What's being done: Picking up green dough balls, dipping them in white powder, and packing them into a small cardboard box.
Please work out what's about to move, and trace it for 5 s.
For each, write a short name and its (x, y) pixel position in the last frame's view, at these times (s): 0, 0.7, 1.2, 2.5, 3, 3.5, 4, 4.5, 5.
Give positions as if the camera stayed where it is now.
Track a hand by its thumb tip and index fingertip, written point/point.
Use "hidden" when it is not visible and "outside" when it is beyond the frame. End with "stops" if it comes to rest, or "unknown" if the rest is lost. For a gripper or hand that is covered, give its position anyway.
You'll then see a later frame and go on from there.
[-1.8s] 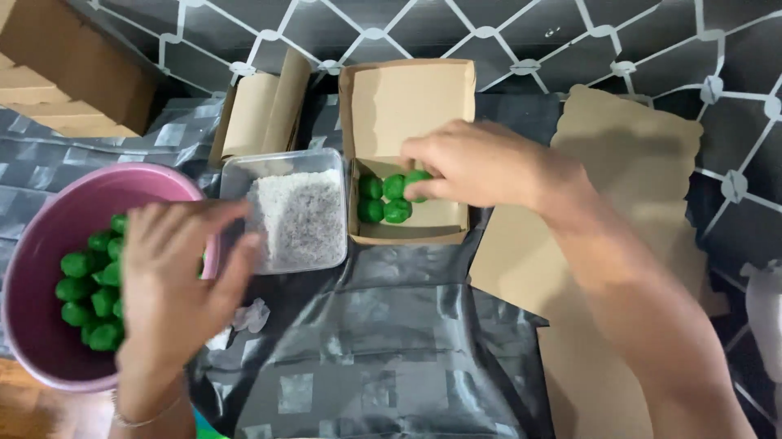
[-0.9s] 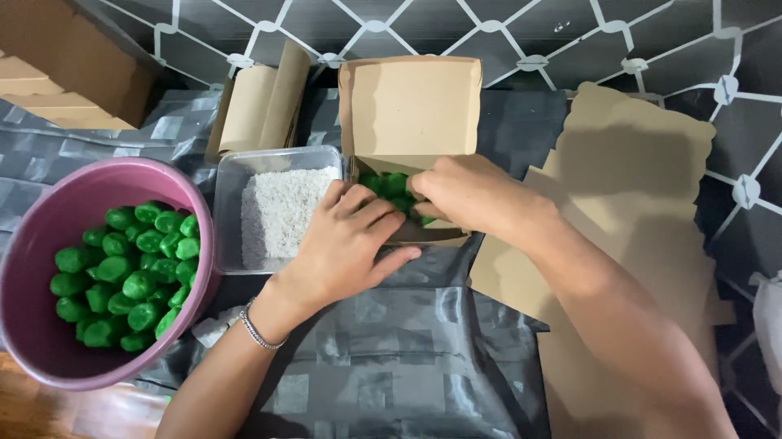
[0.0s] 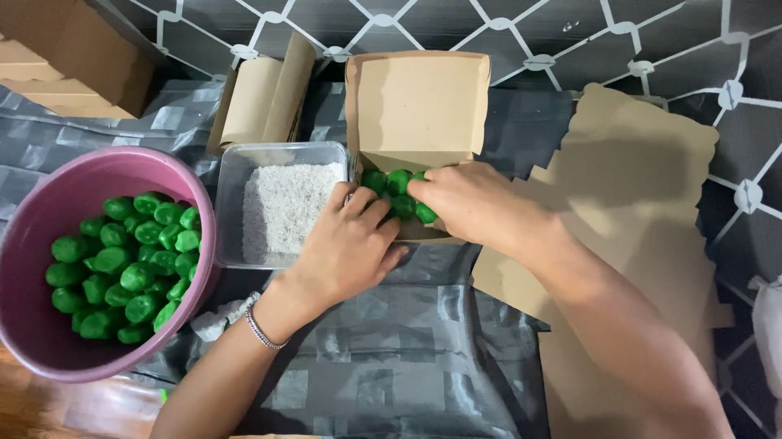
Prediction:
green dough ball: hidden hidden hidden (147, 210) (144, 210) (157, 225) (448, 188) (452, 201) (447, 204)
left hand: (403, 247)/(393, 226) (400, 248)/(389, 227) (399, 253)/(390, 227) (161, 283)/(155, 261) (157, 282)/(155, 258) (166, 252)/(154, 234) (376, 238)/(371, 205) (426, 229)/(422, 221) (429, 232)/(418, 234)
right hand: (439, 219)/(419, 198) (445, 213)/(418, 190) (438, 217)/(435, 208) (172, 246)/(180, 245) (174, 243)/(163, 234) (176, 227)/(129, 221) (458, 201)/(437, 195) (459, 214)/(448, 207) (462, 201)/(450, 201)

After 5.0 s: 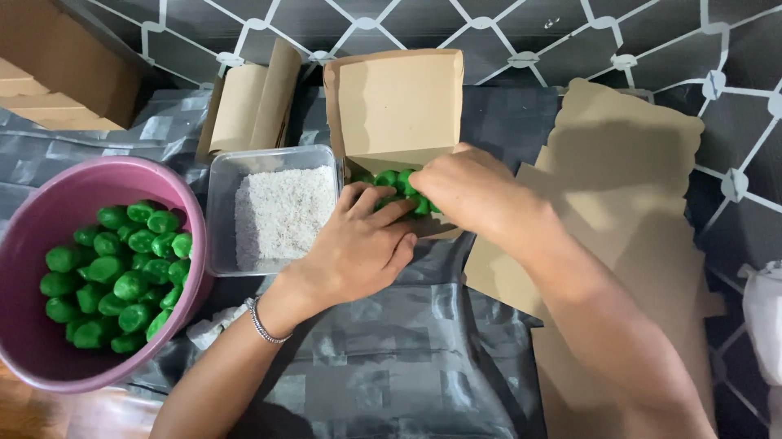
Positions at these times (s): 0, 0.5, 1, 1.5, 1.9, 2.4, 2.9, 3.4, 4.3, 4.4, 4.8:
small cardboard box: (397, 150) (400, 153) (400, 152) (400, 152) (401, 151) (401, 151) (413, 156) stops
left hand: (416, 233)/(406, 235) (414, 234)/(404, 234) (414, 236)/(404, 237) (415, 242)/(407, 236) (406, 252)/(406, 237) (380, 240)/(386, 233) (376, 237)/(378, 243) (363, 255)/(374, 244) (355, 250)/(356, 246) stops
right hand: (449, 200)/(437, 202) (456, 198)/(422, 182) (466, 193)/(431, 185) (458, 177)/(453, 190) (432, 204)/(457, 220) (452, 172)/(456, 185) (454, 220)/(463, 238) (431, 207)/(435, 214) (281, 202)/(285, 213) (285, 200)/(290, 211) (284, 196)/(285, 208)

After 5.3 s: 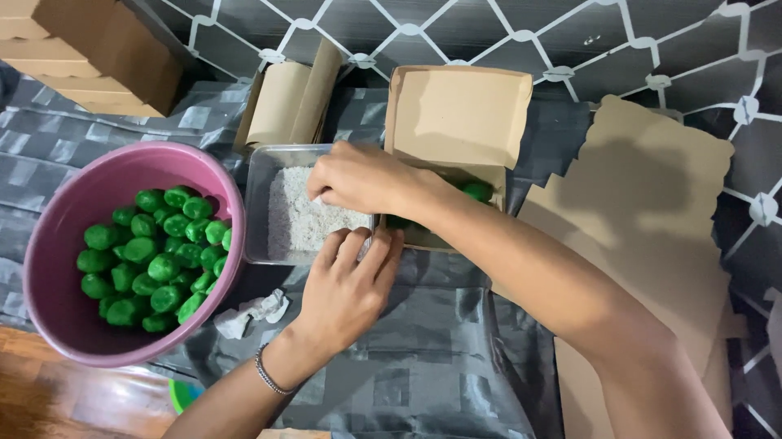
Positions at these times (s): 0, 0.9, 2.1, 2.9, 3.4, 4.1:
left hand: (391, 250)/(395, 241) (399, 268)/(406, 246) (398, 262)/(403, 247) (392, 267)/(403, 246) (393, 266)/(403, 243) (391, 273)/(399, 242)
right hand: (326, 195)/(317, 205) (346, 178)/(327, 181) (420, 226)/(406, 237) (414, 231)/(422, 235) (430, 224)/(442, 232) (345, 186)/(341, 197)

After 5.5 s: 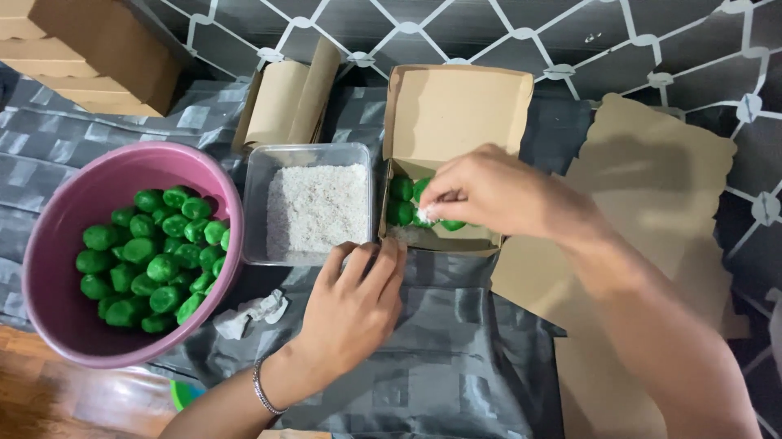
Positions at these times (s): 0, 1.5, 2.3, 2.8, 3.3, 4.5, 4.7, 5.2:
left hand: (390, 276)/(400, 244) (389, 275)/(403, 242) (386, 271)/(402, 242) (388, 271)/(402, 245) (385, 273)/(399, 239) (391, 270)/(401, 243) (391, 273)/(401, 241) (443, 300)/(464, 260)
right hand: (426, 214)/(424, 213) (480, 230)/(472, 247) (455, 234)/(462, 244) (440, 240)/(455, 244) (372, 191)/(359, 210) (335, 189)/(327, 183) (372, 178)/(363, 168) (470, 227)/(465, 229)

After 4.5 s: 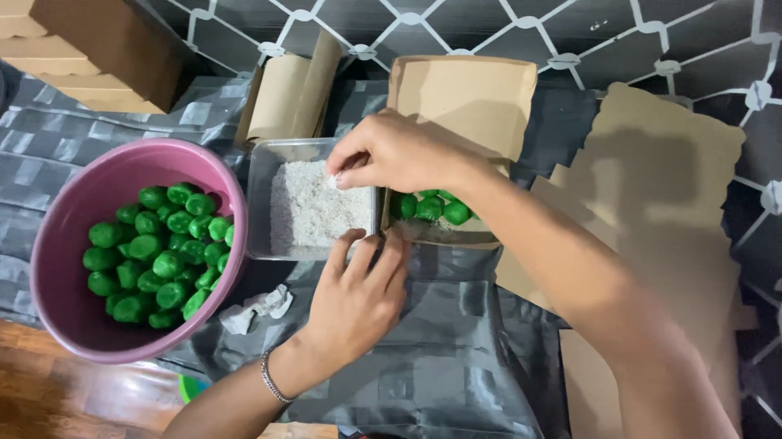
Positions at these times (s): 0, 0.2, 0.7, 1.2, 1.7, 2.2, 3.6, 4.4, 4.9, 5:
crumpled white tissue: (257, 310) (257, 310) (257, 310) (257, 310) (257, 310) (257, 310) (257, 310) (277, 301) (274, 311) (281, 322)
left hand: (395, 264)/(405, 236) (395, 267)/(405, 235) (448, 293)/(468, 253) (449, 308)/(464, 278) (451, 306)/(455, 281) (452, 297)/(463, 276) (441, 298)/(451, 271) (288, 306)/(279, 314) (271, 318)/(266, 313) (273, 333)/(264, 327)
right hand: (338, 182)/(331, 177) (375, 171)/(366, 162) (474, 220)/(469, 222) (498, 223)/(502, 236) (500, 215)/(506, 240) (480, 221)/(496, 233) (450, 227)/(480, 231) (456, 220)/(452, 225) (375, 287)/(357, 283) (327, 341)/(295, 316)

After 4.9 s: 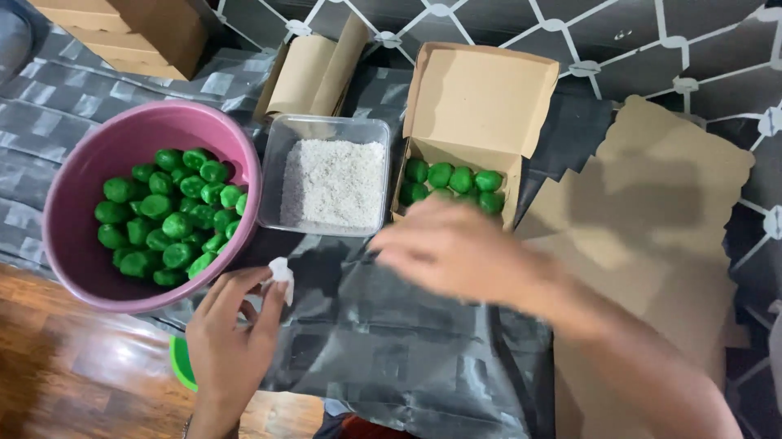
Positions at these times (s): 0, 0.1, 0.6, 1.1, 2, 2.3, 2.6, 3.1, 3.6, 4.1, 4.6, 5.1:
crumpled white tissue: (279, 279) (284, 291) (277, 287) (271, 283) (296, 271) (265, 271) (282, 257) (290, 275) (295, 291) (300, 307) (305, 323) (313, 289)
left hand: (277, 281)/(273, 276) (278, 297)/(269, 291) (273, 299)/(268, 289) (274, 292)/(272, 291) (290, 288)/(291, 261) (258, 278)/(259, 273) (280, 266)/(285, 267) (269, 284)/(287, 266) (302, 285)/(316, 277) (308, 277)/(318, 271) (297, 327)/(312, 314) (310, 316)/(313, 290)
right hand: (384, 258)/(366, 253) (333, 305)/(304, 278) (282, 294)/(280, 292) (296, 280)/(267, 271) (304, 274)/(304, 280) (322, 263)/(294, 255) (335, 271)/(293, 269) (334, 273)/(303, 260) (347, 274)/(313, 259) (345, 281)/(306, 264) (345, 298)/(304, 271) (348, 272)/(311, 255)

